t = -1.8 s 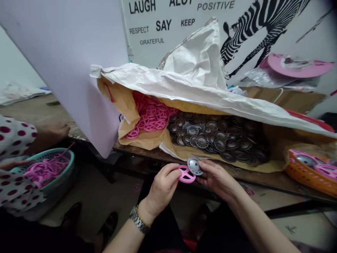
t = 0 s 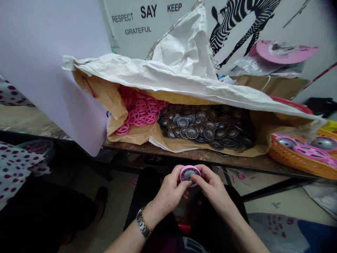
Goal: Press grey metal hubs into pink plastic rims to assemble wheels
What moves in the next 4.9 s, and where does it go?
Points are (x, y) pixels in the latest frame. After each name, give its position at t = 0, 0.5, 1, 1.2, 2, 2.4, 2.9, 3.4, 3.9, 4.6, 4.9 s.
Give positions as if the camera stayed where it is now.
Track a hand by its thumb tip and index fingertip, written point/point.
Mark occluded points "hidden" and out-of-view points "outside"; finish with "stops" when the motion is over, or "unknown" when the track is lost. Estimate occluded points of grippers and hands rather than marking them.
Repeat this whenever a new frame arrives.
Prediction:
pink plastic spoked rim: (190, 174) (248, 162) (307, 150) (314, 149) hidden hidden hidden hidden hidden hidden hidden
grey metal hub: hidden hidden hidden hidden (207, 150) (208, 177) (208, 173) (205, 162) (200, 173) (197, 180) (199, 177)
pink plastic spoked rim: hidden hidden hidden hidden hidden hidden (151, 111) (188, 155) (199, 167) (200, 173) (201, 173)
left hand: (191, 182)/(192, 174) (204, 173)/(207, 161) (194, 138)/(194, 127) (193, 137)/(192, 126) (186, 136)/(183, 130) unknown

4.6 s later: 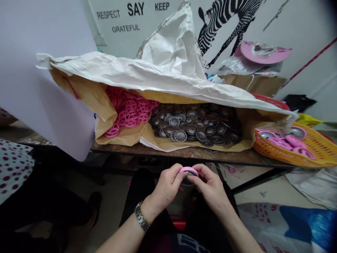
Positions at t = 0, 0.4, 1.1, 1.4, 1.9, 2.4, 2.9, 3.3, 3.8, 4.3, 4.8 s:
pink plastic spoked rim: (189, 171) (190, 171) (239, 155) (260, 149) (295, 137) (295, 137) (295, 137) hidden hidden hidden hidden
grey metal hub: hidden hidden hidden hidden hidden (176, 131) (181, 139) (183, 151) (191, 176) (192, 174) (193, 173)
grey metal hub: hidden hidden hidden hidden hidden hidden (181, 132) (172, 129) (167, 132) stops
left hand: (188, 171)/(187, 179) (190, 177)/(192, 170) (184, 165)/(188, 156) (152, 129)/(155, 125) (178, 138)/(174, 133) (176, 130)/(174, 132) (183, 130)/(179, 137) (173, 128)/(172, 130) (151, 117)/(148, 117) unknown

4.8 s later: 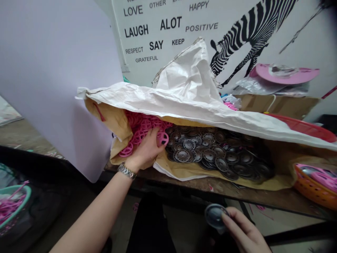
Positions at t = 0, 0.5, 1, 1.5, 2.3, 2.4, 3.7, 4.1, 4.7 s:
grey metal hub: (217, 216) (212, 200) (212, 207) (211, 214) (214, 231) (214, 228) hidden hidden hidden
pink plastic spoked rim: (163, 138) (202, 204) (206, 208) (209, 209) (213, 220) (214, 219) hidden hidden hidden
left hand: (164, 144)/(161, 129) (202, 208)/(209, 185) (209, 209)/(208, 203) (209, 215)/(212, 209) (211, 222)/(210, 232) (215, 229)/(214, 228) (187, 206)/(191, 192) (153, 162)/(155, 155) (146, 148)/(145, 148)
right hand: (222, 213)/(219, 217) (220, 199)/(219, 201) (218, 205)/(219, 206) (215, 216)/(212, 193) (214, 227)/(212, 224) (216, 225)/(213, 221) unknown

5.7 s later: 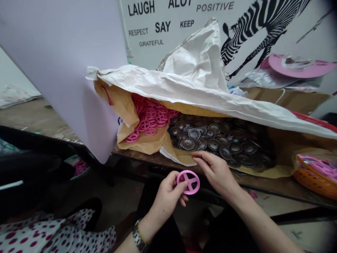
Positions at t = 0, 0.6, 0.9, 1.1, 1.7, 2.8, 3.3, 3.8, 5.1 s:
pink plastic spoked rim: (188, 182) (194, 207) (193, 205) (187, 195) (194, 199) (210, 199) hidden hidden hidden
grey metal hub: hidden hidden (198, 140) (204, 160) (203, 206) (211, 204) hidden hidden hidden
grey metal hub: hidden hidden hidden hidden hidden hidden hidden (193, 144) (210, 184)
left hand: (188, 181)/(187, 184) (195, 205)/(191, 207) (193, 203)/(190, 204) (188, 194)/(185, 196) (200, 206)/(197, 205) (208, 208)/(212, 201) (204, 160)/(207, 149) (195, 149)/(195, 137) (154, 135)/(153, 135)
right hand: (195, 158)/(190, 156) (190, 148)/(186, 145) (201, 140)/(199, 139) (206, 161)/(207, 162) (205, 204)/(208, 205) (210, 202)/(208, 203) unknown

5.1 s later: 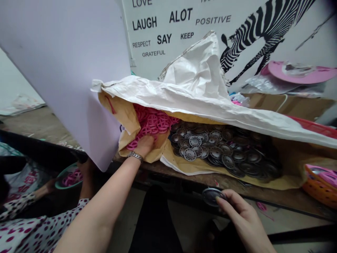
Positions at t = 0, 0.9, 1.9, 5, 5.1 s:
grey metal hub: (214, 196) (208, 182) (205, 195) hidden hidden
pink plastic spoked rim: hidden (197, 173) (203, 190) hidden hidden
left hand: (156, 142)/(154, 142) (196, 190)/(197, 189) (203, 197)/(206, 190) unknown
right hand: (217, 197)/(217, 202) (214, 180)/(210, 179) (208, 196)/(207, 184) (269, 214)/(260, 200) (254, 196)/(245, 188)

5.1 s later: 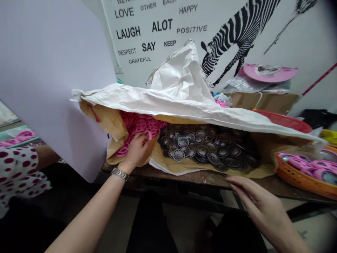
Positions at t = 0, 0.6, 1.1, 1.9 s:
pink plastic spoked rim: (146, 136) (182, 180) (168, 187) (170, 185)
grey metal hub: (179, 155) (179, 155) (178, 155) (186, 177)
left hand: (147, 141)/(150, 141) (177, 184)/(180, 175) (169, 184)/(170, 184) (172, 184)/(172, 180)
right hand: (233, 188)/(226, 181) (186, 178)/(183, 177) (180, 157)/(180, 151) (184, 175)/(180, 176)

